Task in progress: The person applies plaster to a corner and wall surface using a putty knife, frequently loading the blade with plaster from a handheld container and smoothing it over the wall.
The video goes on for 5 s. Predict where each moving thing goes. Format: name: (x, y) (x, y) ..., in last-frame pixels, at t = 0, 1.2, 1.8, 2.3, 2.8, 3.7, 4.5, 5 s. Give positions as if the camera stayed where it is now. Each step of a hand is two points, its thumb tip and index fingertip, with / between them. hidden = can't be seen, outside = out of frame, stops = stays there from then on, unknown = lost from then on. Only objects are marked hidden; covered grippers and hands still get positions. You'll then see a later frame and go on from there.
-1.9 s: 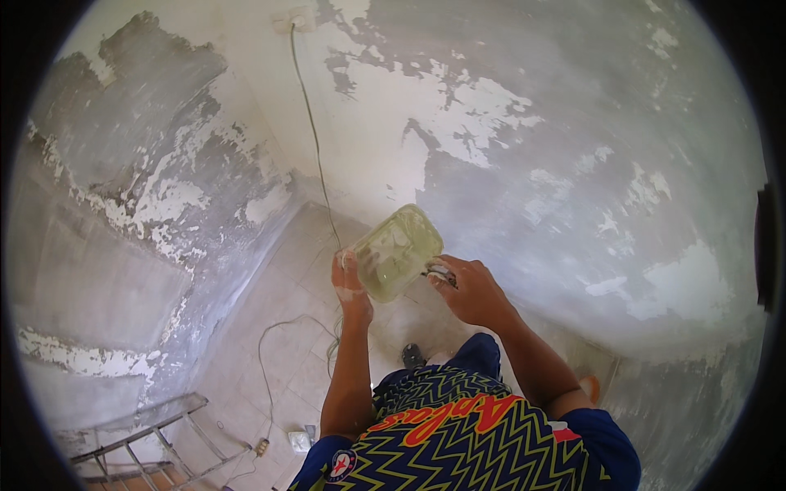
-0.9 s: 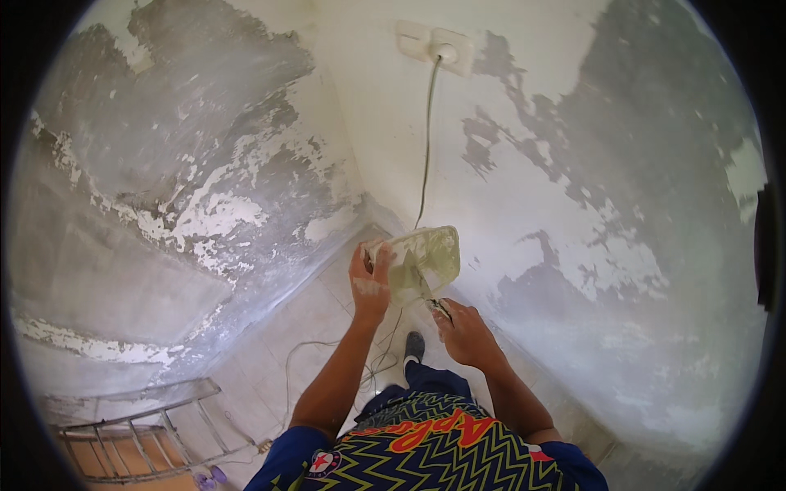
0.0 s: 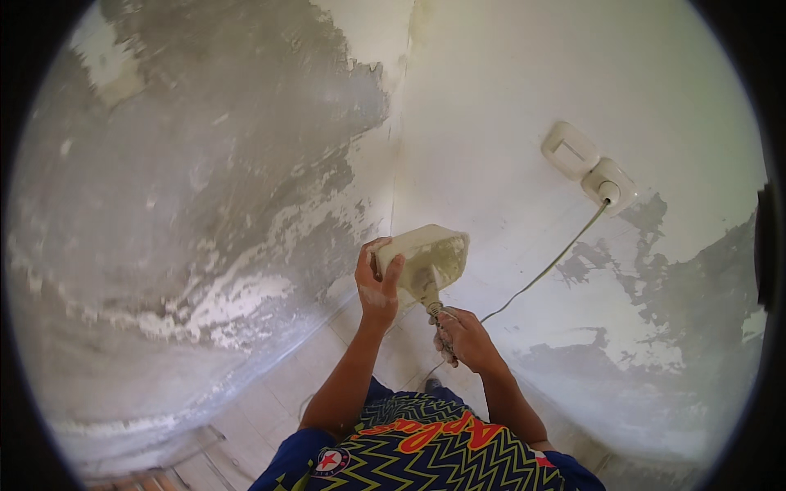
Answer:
pale green plastic plaster container: (424, 260) (379, 217) (355, 236) (381, 214) (372, 227) (364, 237) (369, 230) (370, 210)
putty knife: (432, 304) (421, 147) (397, 104) (394, 136) (405, 100) (401, 142) (410, 219) (405, 243)
left hand: (398, 255)/(390, 242) (342, 197)/(365, 201) (328, 220)/(346, 226) (353, 204)/(369, 208) (338, 217)/(356, 219) (332, 226)/(349, 226) (336, 221)/(340, 219) (342, 210)/(340, 200)
right hand: (442, 314)/(439, 332) (407, 163)/(399, 162) (382, 140)/(398, 121) (397, 175)/(405, 156) (415, 134)/(421, 122) (407, 170)/(416, 156) (419, 237)/(411, 239) (415, 252)/(407, 257)

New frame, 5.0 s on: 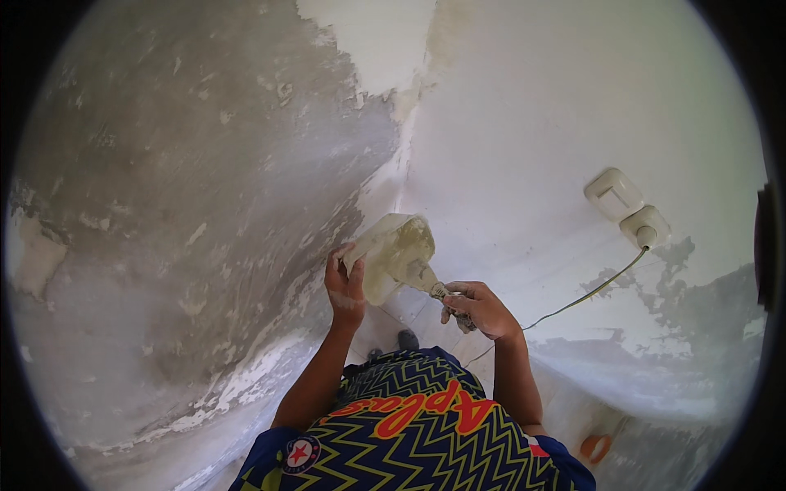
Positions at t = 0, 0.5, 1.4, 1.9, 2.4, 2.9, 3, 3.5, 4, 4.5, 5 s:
pale green plastic plaster container: (391, 254) (399, 243) (394, 263) (394, 245) (397, 252) (405, 239) (407, 233) (412, 219) (422, 218) (416, 227) (416, 227)
putty knife: (435, 287) (407, 287) (435, 248) (439, 254) (441, 252) (443, 236) (445, 237) (457, 221) (465, 220) (441, 245) (443, 260)
left hand: (360, 260)/(354, 246) (362, 249)/(357, 231) (355, 254)/(368, 248) (358, 242)/(376, 236) (361, 249)/(373, 241) (375, 242)/(379, 232) (377, 239)/(378, 227) (376, 223)/(381, 212) (381, 219)/(385, 207) (378, 230)/(380, 212) (380, 238)/(381, 216)
right hand: (448, 298)/(438, 301) (414, 301)/(413, 314) (448, 267)/(438, 267) (450, 269)/(442, 269) (456, 261)/(446, 265) (456, 261)/(460, 252) (461, 262)/(466, 247) (473, 246)/(476, 218) (494, 239)/(486, 219) (466, 269)/(468, 261) (471, 283)/(470, 269)

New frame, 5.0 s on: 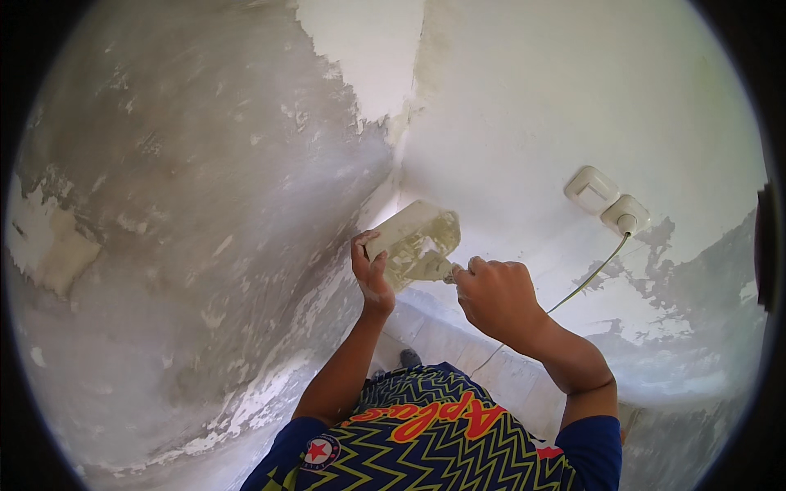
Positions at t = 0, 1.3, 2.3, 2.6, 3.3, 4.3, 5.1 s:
pale green plastic plaster container: (413, 242) (406, 243) (405, 252) (400, 267) (398, 265) (388, 270) (378, 288)
putty knife: (441, 269) (457, 233) (439, 190) (454, 204) (440, 195) (437, 193) (434, 198)
left hand: (380, 255)/(379, 235) (368, 247)/(370, 237) (370, 251)/(383, 247) (364, 266)/(379, 261) (362, 263)/(376, 258) (350, 267)/(366, 262) (338, 283)/(354, 279)
right hand: (468, 287)/(466, 275) (468, 251)/(470, 233) (451, 204)/(457, 201) (462, 224)/(468, 218) (451, 212)/(456, 204) (447, 211)/(453, 210) (442, 214)/(448, 212)

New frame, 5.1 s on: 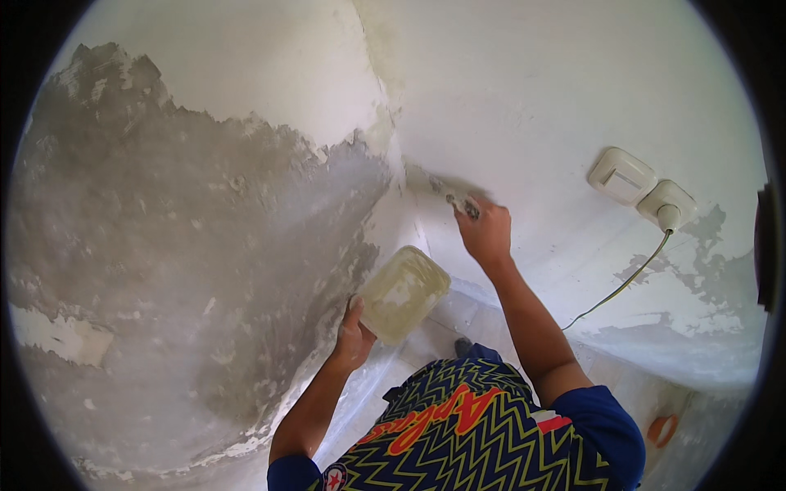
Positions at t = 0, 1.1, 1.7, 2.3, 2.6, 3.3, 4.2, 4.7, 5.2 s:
pale green plastic plaster container: (402, 295) (404, 279) (424, 276) (427, 270) (434, 273) (436, 272) (424, 278) (430, 275) (432, 267)
putty knife: (447, 195) (455, 286) (450, 290) (458, 291) (468, 296) (484, 283) (450, 207) (451, 201) (458, 224)
left hand: (358, 295)/(377, 286) (361, 291)/(367, 277) (384, 286)/(386, 269) (409, 290)/(399, 270) (417, 284)/(406, 268) (393, 271)/(401, 265) (383, 282)/(385, 277) (392, 275)/(394, 271) (396, 267)/(400, 266)
right hand: (457, 211)/(465, 207) (471, 295)/(471, 280) (462, 295)/(467, 291) (472, 294)/(468, 311) (484, 298)/(476, 312) (499, 307)/(501, 280) (464, 222)/(468, 214) (467, 215)/(473, 209) (476, 242)/(481, 236)

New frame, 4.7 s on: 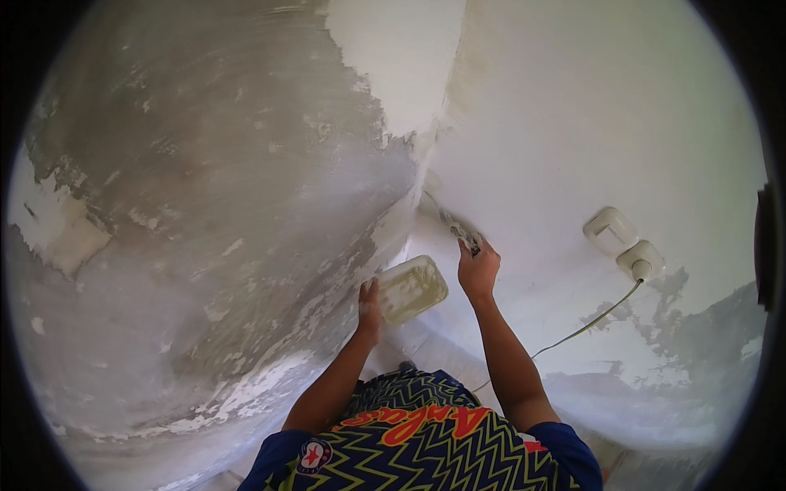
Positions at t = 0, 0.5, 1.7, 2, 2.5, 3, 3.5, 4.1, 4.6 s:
pale green plastic plaster container: (409, 290) (411, 283) (395, 291) (395, 290) (391, 300) (390, 299) (385, 304) (405, 287) (449, 249)
putty knife: (452, 225) (456, 246) (442, 238) (446, 241) (441, 251) (441, 252) (436, 250) (479, 276) (488, 312)
left hand: (374, 281)/(373, 278) (378, 275)/(379, 275) (361, 288)/(365, 285) (361, 287)/(366, 285) (355, 297)/(362, 294) (357, 295)/(362, 293) (351, 303)/(356, 301) (362, 280)/(368, 275) (403, 250)/(402, 222)
right hand: (464, 241)/(469, 237) (469, 265)/(474, 261) (453, 255)/(457, 251) (453, 258)/(460, 252) (450, 266)/(455, 262) (446, 269)/(457, 263) (442, 268)/(452, 260) (493, 300)/(481, 299) (490, 333)/(492, 321)

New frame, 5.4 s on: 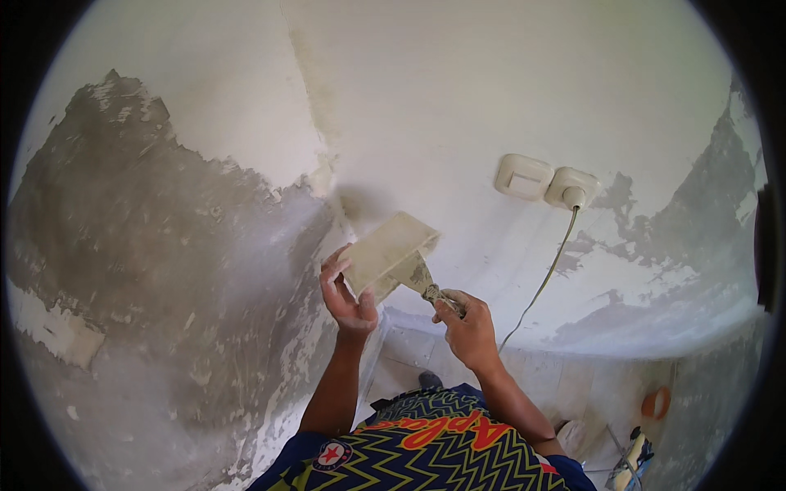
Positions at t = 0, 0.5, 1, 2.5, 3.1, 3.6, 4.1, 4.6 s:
pale green plastic plaster container: (387, 255) (390, 254) (383, 246) (381, 270) (380, 276) (378, 273) (372, 267) (374, 255)
putty knife: (427, 287) (450, 224) (381, 138) (371, 168) (381, 189) (400, 193) (430, 289) (468, 300)
left hand: (369, 285)/(344, 258) (340, 253)/(349, 248) (333, 251)/(345, 245) (334, 275)/(346, 268) (336, 280)/(350, 273) (335, 277)/(344, 269) (317, 270)/(326, 258) (339, 266)/(334, 257)
right hand: (440, 301)/(437, 301) (468, 260)/(472, 239) (402, 148)/(409, 139) (388, 183)/(396, 173) (396, 200)/(403, 195) (418, 214)/(425, 202) (444, 302)/(446, 308) (486, 323)/(489, 311)

